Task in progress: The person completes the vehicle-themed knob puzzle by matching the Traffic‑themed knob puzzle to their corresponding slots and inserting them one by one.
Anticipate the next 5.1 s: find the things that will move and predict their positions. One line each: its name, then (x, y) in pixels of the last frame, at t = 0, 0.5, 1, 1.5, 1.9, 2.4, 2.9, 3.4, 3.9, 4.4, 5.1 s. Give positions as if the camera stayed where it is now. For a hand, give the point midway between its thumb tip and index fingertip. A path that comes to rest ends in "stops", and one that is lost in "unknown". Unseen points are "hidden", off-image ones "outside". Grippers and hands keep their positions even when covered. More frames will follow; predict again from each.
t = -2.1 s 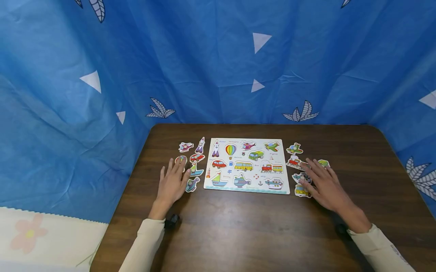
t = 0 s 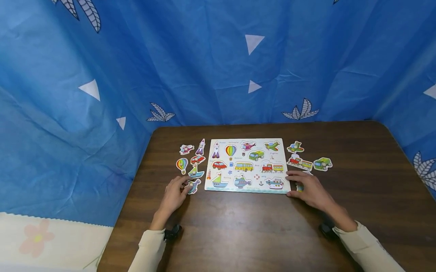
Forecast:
blue submarine puzzle piece: (193, 187) (195, 188) (195, 187) (195, 186) (200, 181) (214, 178) (225, 177) (237, 180) (242, 183) stops
left hand: (191, 185) (192, 188) (192, 188) (192, 186) (198, 183) (211, 178) (225, 175) (235, 177) (243, 181) (243, 183) (212, 171)

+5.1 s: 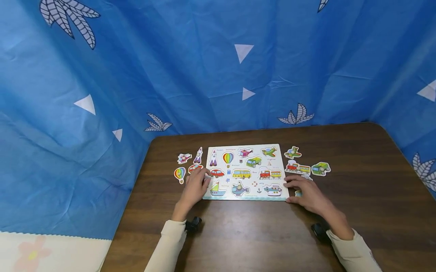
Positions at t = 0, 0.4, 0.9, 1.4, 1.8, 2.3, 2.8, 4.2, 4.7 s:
sailboat puzzle piece: (194, 181) (194, 181) (194, 181) (194, 182) (194, 181) (194, 181) (194, 181) (210, 181) (217, 187)
left hand: (209, 179) (194, 178) (192, 180) (191, 182) (191, 182) (191, 184) (190, 183) (206, 182) (214, 188)

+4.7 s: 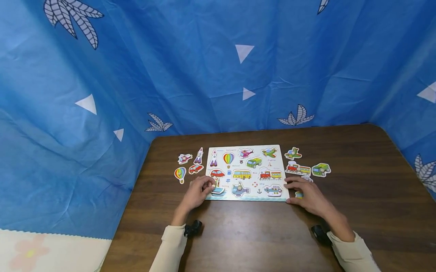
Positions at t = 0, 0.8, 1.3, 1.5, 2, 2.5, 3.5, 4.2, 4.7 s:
left hand: (214, 188) (215, 192) (216, 192) (216, 192) (212, 186) (205, 176) (194, 168) stops

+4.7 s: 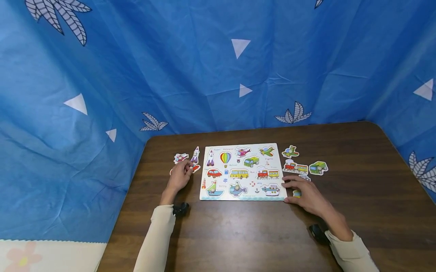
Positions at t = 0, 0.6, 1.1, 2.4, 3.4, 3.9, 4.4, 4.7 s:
red car puzzle piece: (193, 169) (194, 171) (196, 169) (204, 169) (214, 173) stops
left hand: (191, 169) (192, 170) (194, 169) (202, 168) (213, 173) stops

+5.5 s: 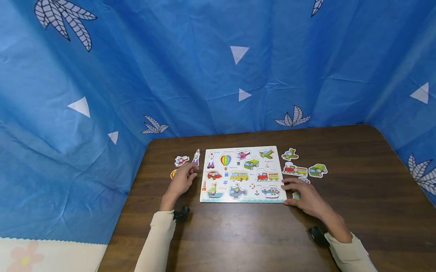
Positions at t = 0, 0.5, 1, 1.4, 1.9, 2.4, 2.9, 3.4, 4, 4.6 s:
rainbow hot-air balloon puzzle piece: (174, 175) (174, 175) (177, 175) (177, 175) (177, 176) (179, 175) (185, 169) (191, 165) (208, 161) (225, 160)
left hand: (196, 173) (179, 176) (175, 176) (175, 178) (174, 177) (175, 176) (182, 170) (189, 166) (207, 163) (223, 161)

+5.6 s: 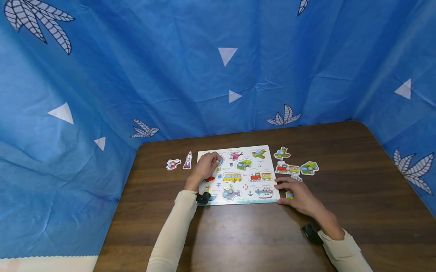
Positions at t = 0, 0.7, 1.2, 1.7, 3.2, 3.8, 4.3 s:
white and purple rocket puzzle piece: (188, 161) (188, 161) (188, 161) (188, 160) (199, 161) (203, 161) (203, 161)
left hand: (219, 162) (217, 161) (197, 156) (187, 158) (198, 160) (203, 162) (202, 162)

